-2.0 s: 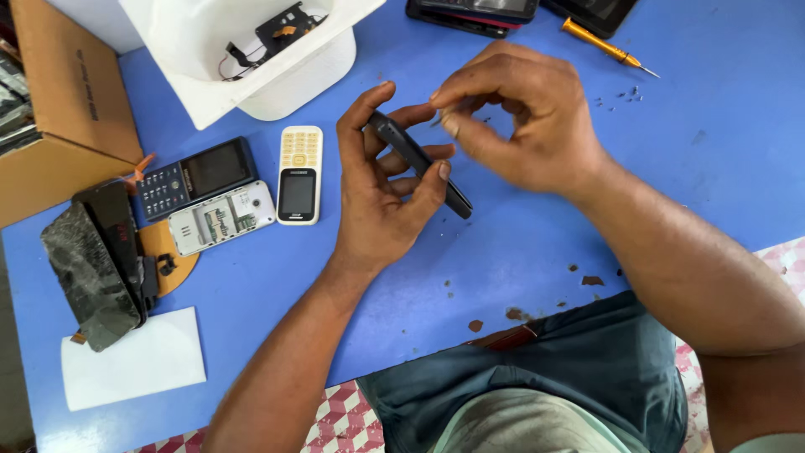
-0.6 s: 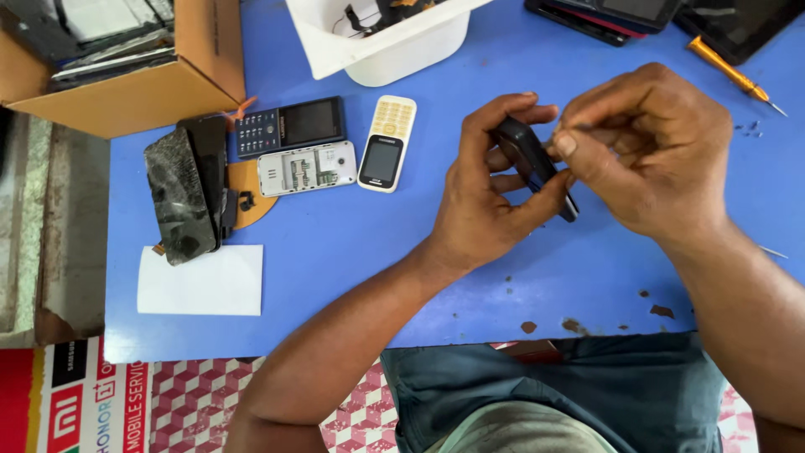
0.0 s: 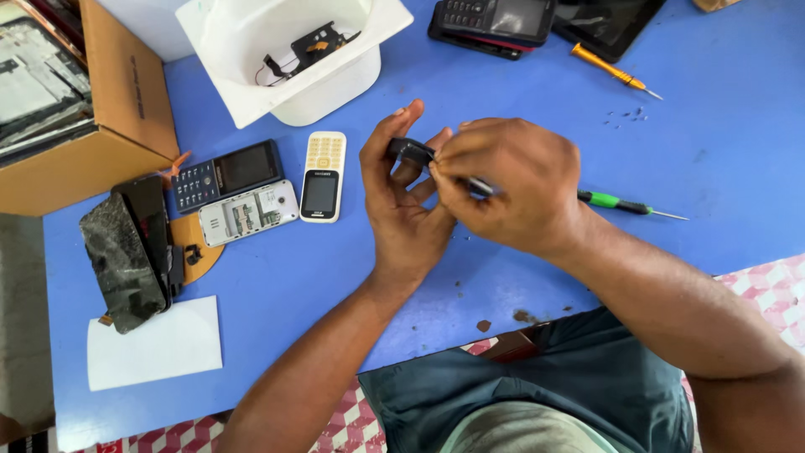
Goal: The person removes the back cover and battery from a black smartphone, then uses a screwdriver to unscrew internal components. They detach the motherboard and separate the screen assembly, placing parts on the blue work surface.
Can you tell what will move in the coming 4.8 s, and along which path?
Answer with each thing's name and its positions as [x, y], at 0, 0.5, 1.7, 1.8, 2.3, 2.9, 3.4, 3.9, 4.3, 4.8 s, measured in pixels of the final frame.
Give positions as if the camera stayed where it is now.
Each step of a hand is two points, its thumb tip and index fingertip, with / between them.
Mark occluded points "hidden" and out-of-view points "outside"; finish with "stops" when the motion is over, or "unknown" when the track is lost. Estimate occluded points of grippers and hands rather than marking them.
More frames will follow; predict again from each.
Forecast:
black phone body: [438, 166] [463, 182] [455, 172] [454, 171] [366, 129] [375, 141] [376, 142] [375, 142] [378, 149] [382, 162]
black phone back cover: [434, 159] [467, 178] [459, 168] [459, 168] [369, 124] [378, 132] [379, 133] [377, 135] [381, 138] [386, 147]
small metal scalpel blade: [457, 164] [461, 161] hidden hidden hidden [440, 163] [440, 168] [445, 172] [449, 175] [455, 179]
left hand: [464, 173]/[396, 112] [488, 193]/[449, 109] [473, 182]/[431, 94] [473, 181]/[428, 95] [368, 116]/[309, 64] [364, 126]/[335, 68] [367, 124]/[339, 71] [367, 131]/[344, 103] [384, 143]/[349, 92] [374, 158]/[348, 86]
right hand: [435, 148]/[451, 153] [472, 151]/[483, 142] [463, 141]/[474, 133] [460, 141]/[471, 133] [469, 138]/[487, 125] [454, 165]/[467, 153] [454, 166]/[469, 156] [436, 156]/[453, 162] [448, 157]/[461, 154] [467, 182]/[486, 176]

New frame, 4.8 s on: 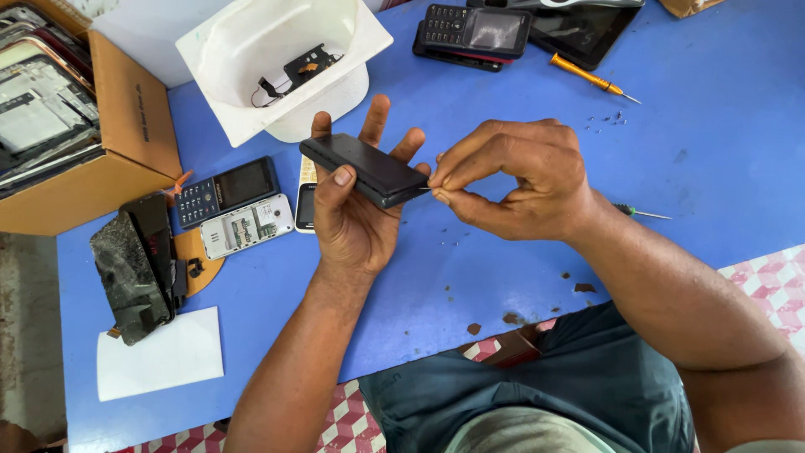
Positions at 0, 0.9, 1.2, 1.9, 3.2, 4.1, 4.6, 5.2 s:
black phone body: [362, 176] [367, 170] [372, 175] [375, 173] [383, 181] [381, 182] [376, 179] [375, 178]
black phone back cover: [365, 162] [367, 155] [367, 155] [422, 138] [445, 105] [445, 105] [464, 107] [485, 97]
small metal scalpel blade: [426, 187] [432, 167] [433, 160] hidden hidden hidden hidden [465, 122]
left hand: [352, 173]/[327, 109] [364, 177]/[329, 133] [352, 178]/[329, 112] [392, 148]/[346, 116] [287, 160]/[383, 115] [285, 159]/[381, 114] [285, 152]/[374, 114] [285, 148]/[372, 111]
right hand: [439, 190]/[454, 183] [428, 157]/[439, 159] [451, 158]/[465, 148] [441, 161]/[433, 112] [452, 155]/[440, 134] [457, 153]/[460, 144] [501, 132]/[509, 101] [484, 114]/[488, 98]

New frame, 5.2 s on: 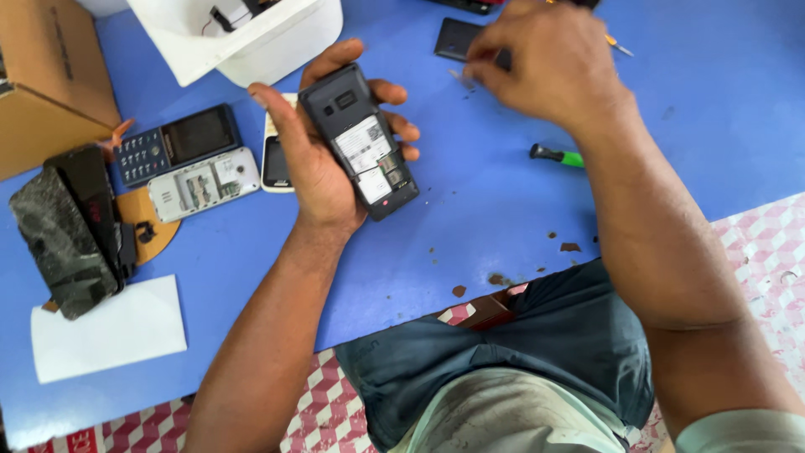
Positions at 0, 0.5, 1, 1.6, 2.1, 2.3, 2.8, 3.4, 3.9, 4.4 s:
black phone body: [358, 142] [354, 142] [352, 133] [355, 133] [384, 142] [456, 168] [433, 252] [421, 248] stops
small metal scalpel blade: [458, 77] [447, 105] [504, 250] [489, 192] [478, 152] stops
green and black screwdriver: [575, 160] [575, 160] [575, 160] [575, 160] [575, 160] [631, 152] [660, 153] [672, 156] [688, 167] [688, 170]
left hand: [247, 102]/[356, 57] [247, 105]/[346, 55] [235, 100]/[336, 51] [269, 88]/[335, 45] [353, 97]/[375, 60] [449, 139]/[448, 100] [436, 232]/[424, 212] [455, 189]/[410, 153] [437, 149]/[422, 127] [431, 161]/[430, 129]
right hand: [481, 68]/[486, 49] [466, 133]/[456, 118] [510, 298]/[512, 264] [530, 272]/[528, 274] [540, 183]/[548, 151] [625, 154]/[638, 138] [655, 145]/[687, 107] [635, 156]/[669, 126] [639, 159]/[666, 134] [632, 165]/[650, 147]

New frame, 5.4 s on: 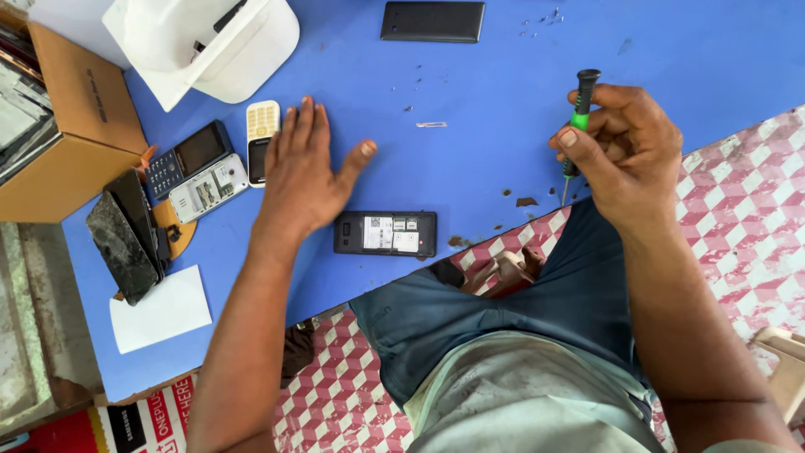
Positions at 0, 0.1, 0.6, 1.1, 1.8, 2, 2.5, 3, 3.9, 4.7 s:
green and black screwdriver: [577, 130] [575, 130] [591, 118] [578, 93] hidden hidden hidden [354, 9] hidden [398, 146]
white plastic tub of parts: [208, 40] [208, 40] [208, 40] [272, 53] [311, 62] [315, 69] [296, 61] [295, 61] [279, 59] [253, 92]
copper and silver phone part: hidden hidden hidden hidden hidden [313, 95] [316, 92] [296, 27] [301, 90] hidden
left hand: [376, 136]/[317, 92] [394, 147]/[324, 99] [405, 178]/[365, 85] [252, 108]/[264, 85] [315, 140]/[326, 130] [315, 137]/[324, 128] [318, 133]/[327, 125] [319, 138]/[327, 128] [320, 137]/[330, 124] [252, 115]/[241, 78]
right hand: [567, 127]/[587, 105] [564, 127]/[583, 106] [577, 112]/[602, 83] [543, 100]/[550, 80] [329, 61]/[321, 54] unknown

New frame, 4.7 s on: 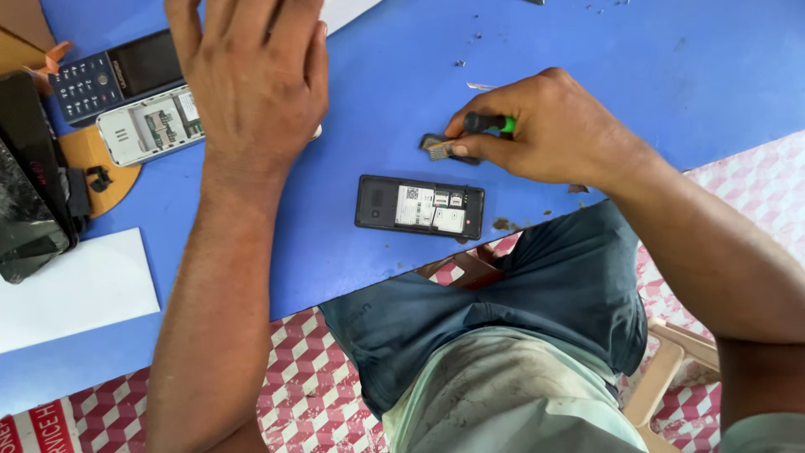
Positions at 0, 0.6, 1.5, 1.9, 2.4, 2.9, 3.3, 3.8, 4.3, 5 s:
black phone body: [419, 208] [456, 186] [458, 190] [458, 190] [458, 190] [481, 193] [459, 179] [454, 180] [451, 190] [449, 183]
green and black screwdriver: [506, 125] [631, 130] [587, 118] [577, 120] [562, 122] [523, 133] [528, 113] [506, 129] [527, 139] [513, 134]
white plastic tub of parts: [333, 10] [259, 14] stops
black part with orange SIM flex: [447, 148] [449, 104] stops
left hand: [301, 43]/outside [450, 234]/[442, 155] [383, 93]/outside [366, 82]/outside [265, 41]/outside [502, 246]/[457, 174] [445, 230]/[450, 161] [436, 228]/[445, 164] [426, 236]/[439, 171] [449, 241]/[460, 155]
right hand: [454, 150]/[452, 125] [633, 128]/[640, 101] [560, 121]/[654, 89] [546, 131]/[640, 90] [531, 137]/[620, 87] [501, 158]/[571, 113] [514, 126]/[572, 70] [487, 168]/[542, 113] [514, 152]/[559, 112] [513, 159]/[544, 115]

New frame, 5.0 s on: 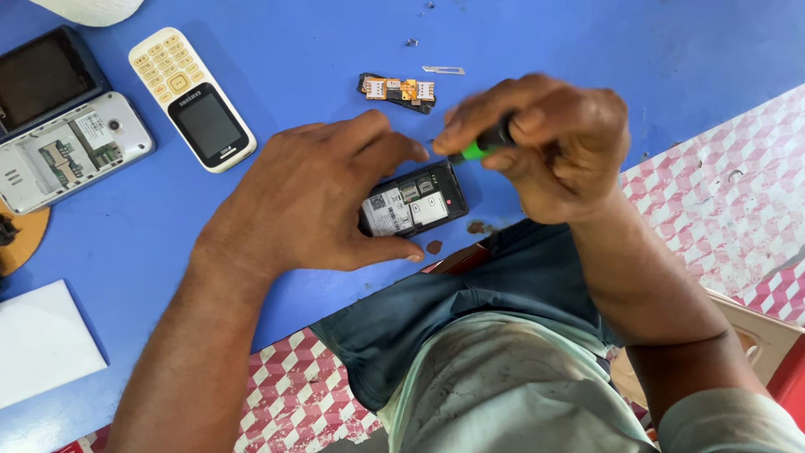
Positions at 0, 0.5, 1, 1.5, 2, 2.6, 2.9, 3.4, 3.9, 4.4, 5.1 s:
black phone body: [405, 204] [401, 206] [393, 211] stops
green and black screwdriver: [475, 148] [471, 141] [480, 158] [495, 139] [497, 132] [491, 135] [493, 136] [482, 147] [478, 156] [492, 140] [480, 133]
left hand: [412, 260]/[414, 161] [425, 259]/[422, 160] [414, 198]/[420, 165] [420, 195]/[421, 164] [421, 193]/[417, 166] [421, 195]/[417, 165] [421, 194]/[417, 168] [422, 195]/[418, 166] [421, 196]/[417, 166] [423, 195]/[418, 166] [423, 189]/[417, 171]
right hand: [477, 175]/[512, 128] [463, 158]/[514, 105] [484, 162]/[531, 113] [517, 136]/[565, 89] [511, 128]/[560, 73] [511, 133]/[542, 82] [515, 136]/[551, 83] [489, 162]/[539, 111] [473, 161]/[522, 134] [467, 160]/[541, 93] [460, 155]/[531, 80]

